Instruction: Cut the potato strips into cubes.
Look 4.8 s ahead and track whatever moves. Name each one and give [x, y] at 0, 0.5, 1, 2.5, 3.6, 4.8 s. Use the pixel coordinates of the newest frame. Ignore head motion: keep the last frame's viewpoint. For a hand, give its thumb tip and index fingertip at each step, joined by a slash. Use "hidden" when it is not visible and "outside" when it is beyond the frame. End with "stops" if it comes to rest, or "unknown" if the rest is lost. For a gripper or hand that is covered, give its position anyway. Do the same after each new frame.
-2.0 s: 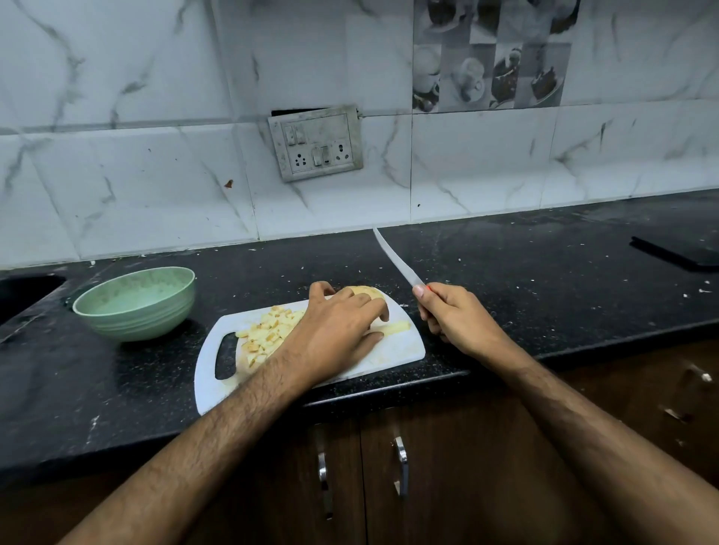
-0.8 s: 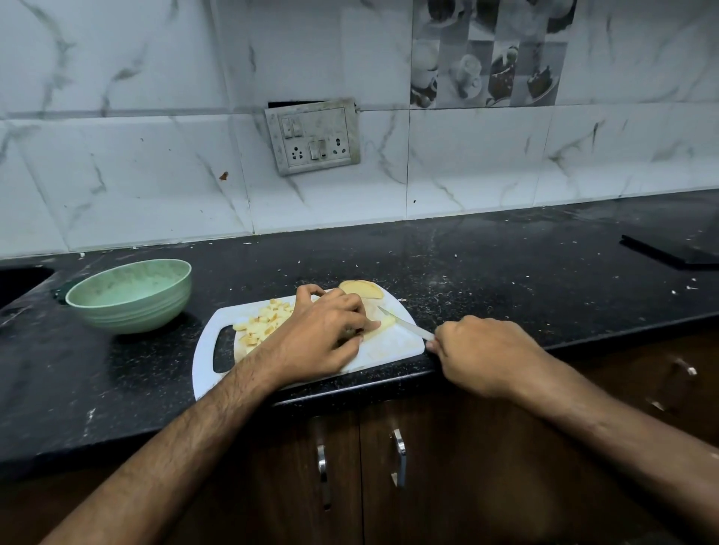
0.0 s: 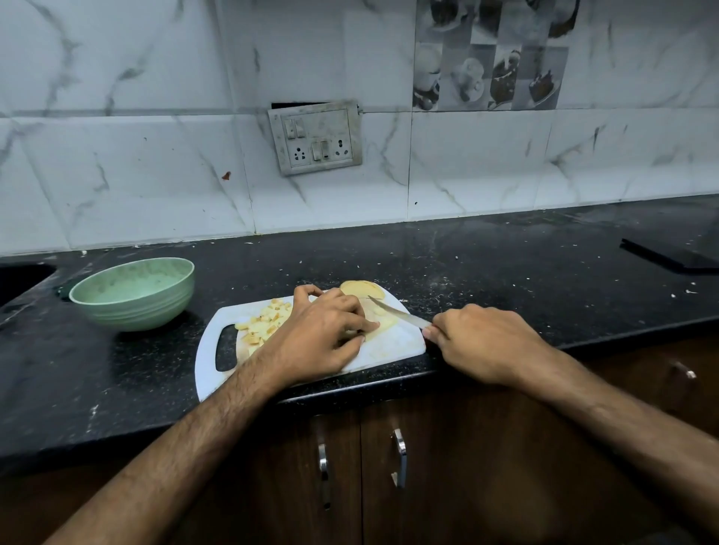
kitchen knife: [416, 321] [406, 331] [405, 338] [409, 349] [413, 266] [411, 268]
bunch of potato strips: [379, 321] [370, 322] [367, 326] [349, 330] hidden hidden
left hand: [364, 331]/[380, 322] [363, 332]/[377, 327] [362, 334]/[366, 333] [363, 336]/[358, 335] [399, 312]/[382, 306] [386, 321]/[389, 322]
right hand: [424, 322]/[442, 340] [415, 331]/[431, 344] [412, 338]/[428, 351] [420, 352]/[444, 366] [421, 274]/[430, 304] [419, 276]/[427, 307]

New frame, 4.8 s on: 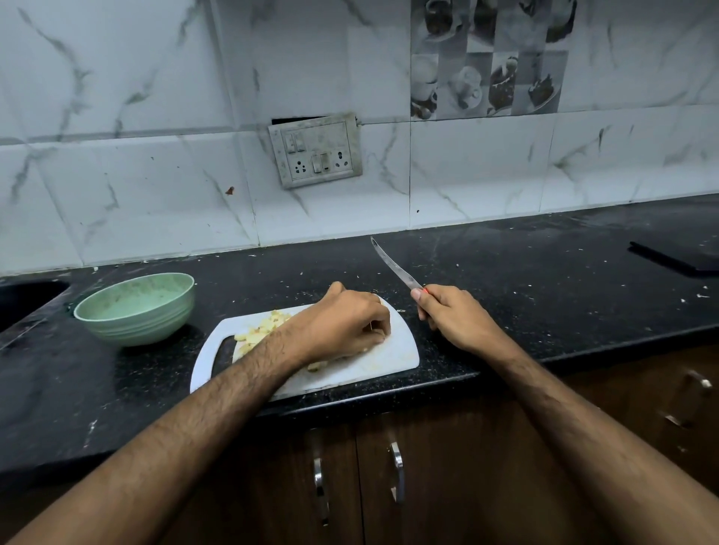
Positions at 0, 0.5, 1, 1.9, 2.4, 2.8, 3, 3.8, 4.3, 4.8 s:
kitchen knife: [407, 278] [405, 277] [406, 278] [407, 278] [411, 274] [420, 323] [421, 338] [400, 347] [392, 352] [397, 348]
potato slice cut into strips: [361, 299] [361, 299] [368, 302] [366, 311] [392, 334] [384, 341] stops
left hand: [382, 332]/[385, 333] [324, 314]/[337, 302] [360, 294]/[368, 288] [366, 305]/[361, 297] [374, 323]/[387, 324] [377, 344]/[370, 331] [380, 340]/[371, 328] [384, 340]/[370, 333] [384, 341]/[370, 335] [385, 338]/[374, 323]
right hand: [415, 286]/[425, 316] [415, 287]/[424, 317] [415, 287]/[425, 317] [415, 286]/[425, 316] [418, 285]/[427, 315] [431, 329]/[451, 358] [431, 342]/[452, 364] [408, 352]/[424, 361] [399, 363]/[408, 362] [401, 356]/[419, 361]

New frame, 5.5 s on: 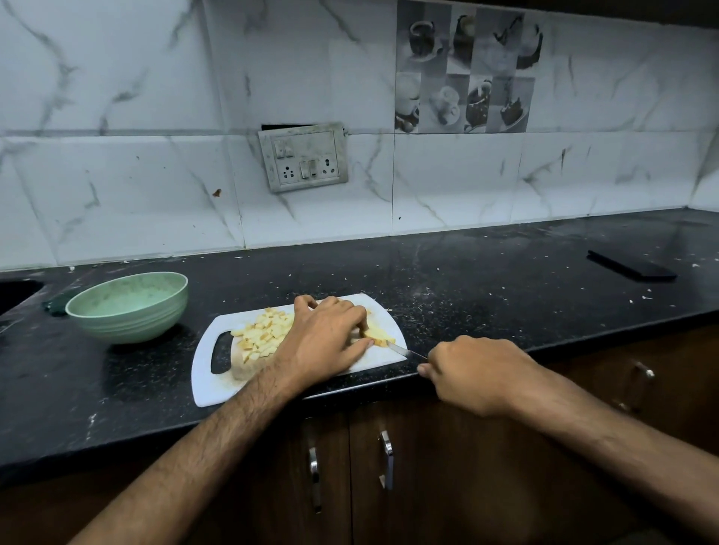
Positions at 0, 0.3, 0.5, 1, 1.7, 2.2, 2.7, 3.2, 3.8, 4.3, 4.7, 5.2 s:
kitchen knife: [409, 354] [433, 354] [428, 346] [416, 335] [408, 344] [396, 348] [393, 356] [396, 361] [389, 362] [397, 365] [439, 322] [414, 265]
left hand: [373, 333]/[362, 326] [372, 335]/[366, 323] [369, 338]/[366, 330] [366, 346]/[365, 337] [370, 347]/[364, 344] [368, 348]/[362, 346] [366, 349]/[359, 347] [362, 349]/[355, 349] [363, 350]/[350, 328] [368, 345]/[381, 351] [362, 339]/[369, 319] [383, 331]/[383, 329]
right hand: [419, 362]/[437, 371] [449, 359]/[472, 365] [440, 349]/[458, 354] [427, 339]/[447, 357] [417, 350]/[439, 366] [403, 354]/[421, 367] [399, 363]/[415, 373] [401, 367]/[422, 382] [398, 370]/[422, 385] [399, 368]/[419, 374] [451, 327]/[486, 347] [418, 278]/[424, 303]

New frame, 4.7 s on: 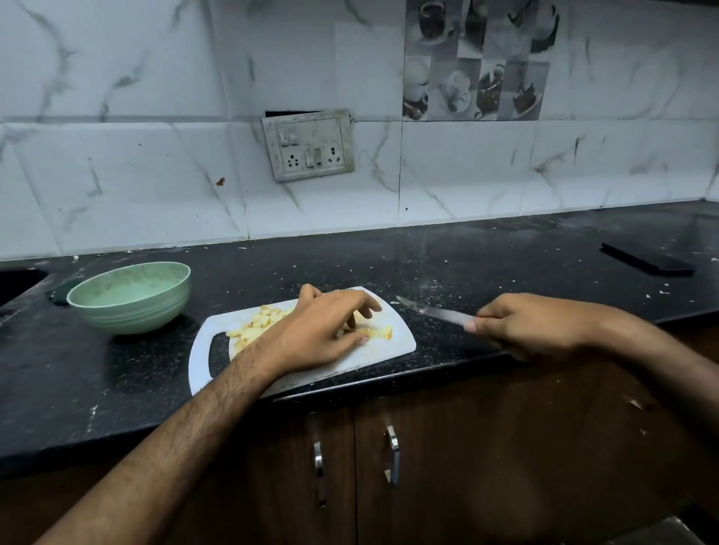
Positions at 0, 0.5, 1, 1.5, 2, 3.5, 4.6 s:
kitchen knife: [449, 316] [423, 256] [419, 262] [418, 263] [414, 276] [414, 318] [409, 327]
left hand: [368, 332]/[376, 311] [390, 324]/[390, 322] [378, 321]/[382, 325] [334, 289]/[333, 291] [363, 305]/[366, 292] [365, 318]/[375, 315] [365, 321]/[366, 315]
right hand: [461, 321]/[498, 342] [427, 270]/[433, 296] [423, 274]/[430, 302] [422, 275]/[431, 304] [420, 283]/[432, 316] [426, 319]/[444, 331] [422, 326]/[439, 341]

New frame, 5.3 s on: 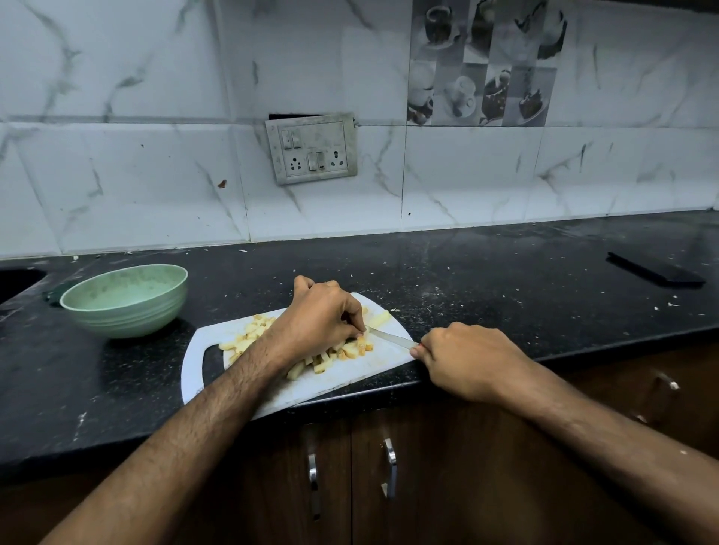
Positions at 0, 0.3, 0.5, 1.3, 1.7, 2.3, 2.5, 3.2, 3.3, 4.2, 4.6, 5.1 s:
kitchen knife: [402, 342] [405, 337] [403, 343] [445, 327] [428, 263] stops
left hand: [363, 329]/[362, 327] [363, 329]/[359, 311] [363, 329]/[360, 306] [359, 330]/[375, 330] [388, 304]/[389, 303] [385, 314]/[397, 312] [349, 294]/[359, 292] [382, 325]/[374, 321] [382, 329]/[375, 325] [361, 306]/[369, 307] [351, 300]/[359, 299] [383, 314]/[387, 302]
right hand: [412, 341]/[428, 355] [418, 335]/[438, 355] [416, 341]/[437, 358] [465, 330]/[506, 347] [435, 272]/[444, 305] [436, 270]/[438, 301] stops

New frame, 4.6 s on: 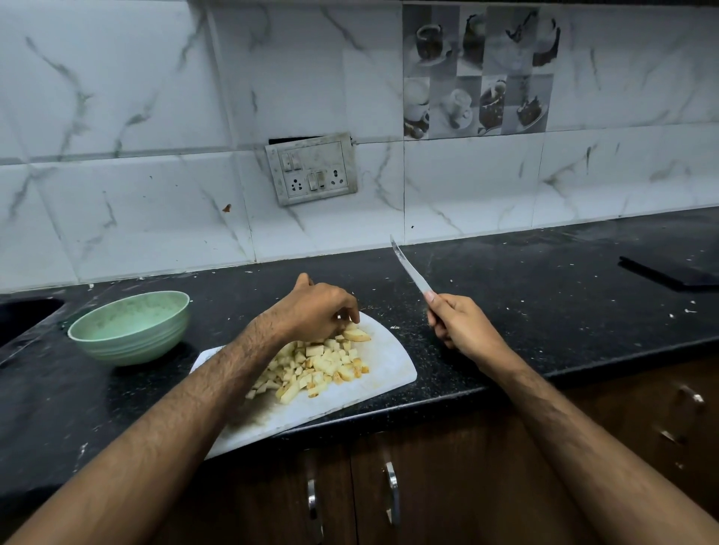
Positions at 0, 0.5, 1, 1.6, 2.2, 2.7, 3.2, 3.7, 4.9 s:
kitchen knife: [420, 282] [422, 280] [428, 324] [413, 353] [406, 355] [411, 365] [413, 360] [417, 371] [406, 367]
left hand: [349, 319]/[357, 318] [379, 333]/[383, 321] [373, 354]/[383, 346] [375, 351]/[387, 343] [374, 355]/[387, 343] [373, 356]/[386, 347] [369, 350]/[388, 334] [392, 341]/[389, 322] [367, 319]/[360, 323]
right hand: [426, 290]/[433, 323] [429, 288]/[435, 318] [438, 326]/[460, 362] [424, 350]/[456, 367] [415, 355]/[447, 370] [419, 368]/[434, 376] [421, 362]/[439, 375] [429, 372]/[436, 372] [418, 366]/[434, 377]

